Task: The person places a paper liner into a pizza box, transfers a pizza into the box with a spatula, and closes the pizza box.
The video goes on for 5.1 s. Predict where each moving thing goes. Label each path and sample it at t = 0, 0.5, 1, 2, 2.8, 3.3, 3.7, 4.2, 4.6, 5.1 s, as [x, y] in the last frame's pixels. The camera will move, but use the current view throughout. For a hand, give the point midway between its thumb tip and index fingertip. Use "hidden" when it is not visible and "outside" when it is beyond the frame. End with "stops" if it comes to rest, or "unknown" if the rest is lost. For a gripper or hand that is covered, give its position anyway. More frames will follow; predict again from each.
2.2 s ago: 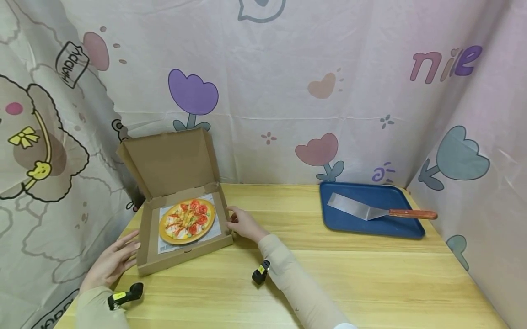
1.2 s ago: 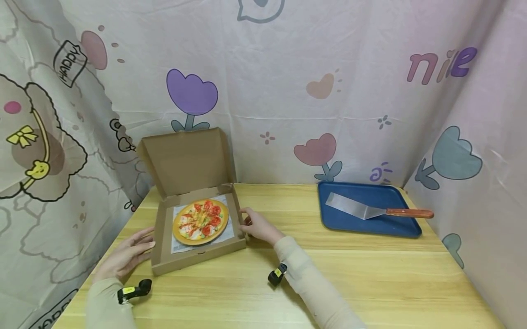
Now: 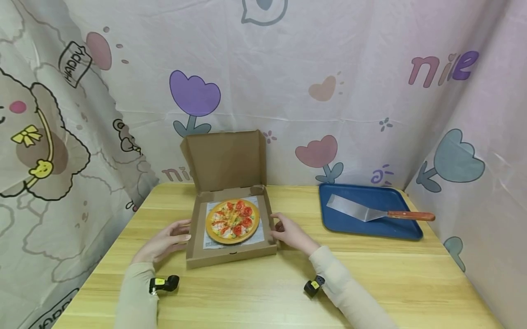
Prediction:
cardboard pizza box: [228, 200] [250, 200] [265, 199] [286, 198] [286, 196] [286, 196] [286, 196] [286, 196] [287, 192] [287, 187]
left hand: [182, 232] [203, 229] [219, 228] [240, 223] [235, 189] [242, 154] [247, 149] [246, 150] [245, 144] [244, 144]
right hand: [265, 226] [285, 229] [301, 232] [321, 233] [325, 196] [327, 150] [318, 149] [316, 155] [318, 149] [319, 144]

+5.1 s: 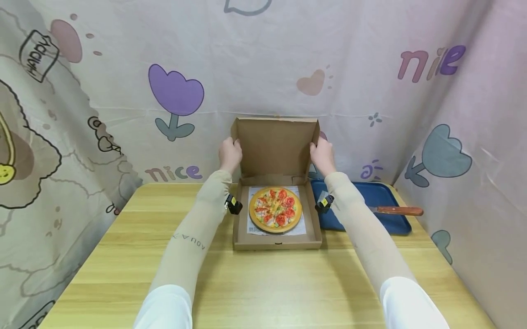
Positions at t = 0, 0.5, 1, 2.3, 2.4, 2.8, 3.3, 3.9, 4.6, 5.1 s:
cardboard pizza box: [277, 186] [274, 185] [273, 189] [273, 192] [273, 193] [274, 199] [274, 208] stops
left hand: [232, 142] [230, 147] [230, 155] [230, 146] [229, 148] [229, 158] [230, 175] [233, 187] [235, 197] [236, 206]
right hand: [309, 141] [307, 146] [303, 157] [304, 149] [304, 150] [306, 160] [306, 178] [306, 189] [306, 199] [305, 207]

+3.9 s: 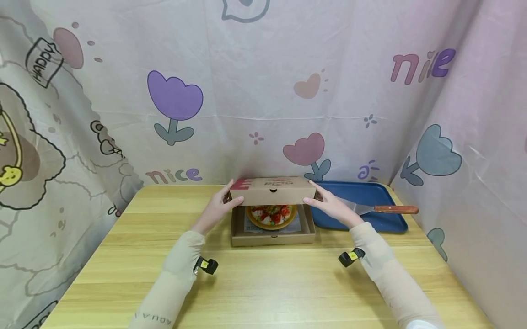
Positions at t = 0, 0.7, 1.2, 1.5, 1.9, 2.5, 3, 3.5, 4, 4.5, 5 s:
left hand: [232, 188] [234, 198] [235, 206] [235, 210] [236, 213] [235, 215] [226, 207] [225, 211] [226, 214] stops
right hand: [303, 189] [303, 198] [303, 206] [302, 212] [301, 215] [300, 217] [307, 208] [309, 211] [308, 212] stops

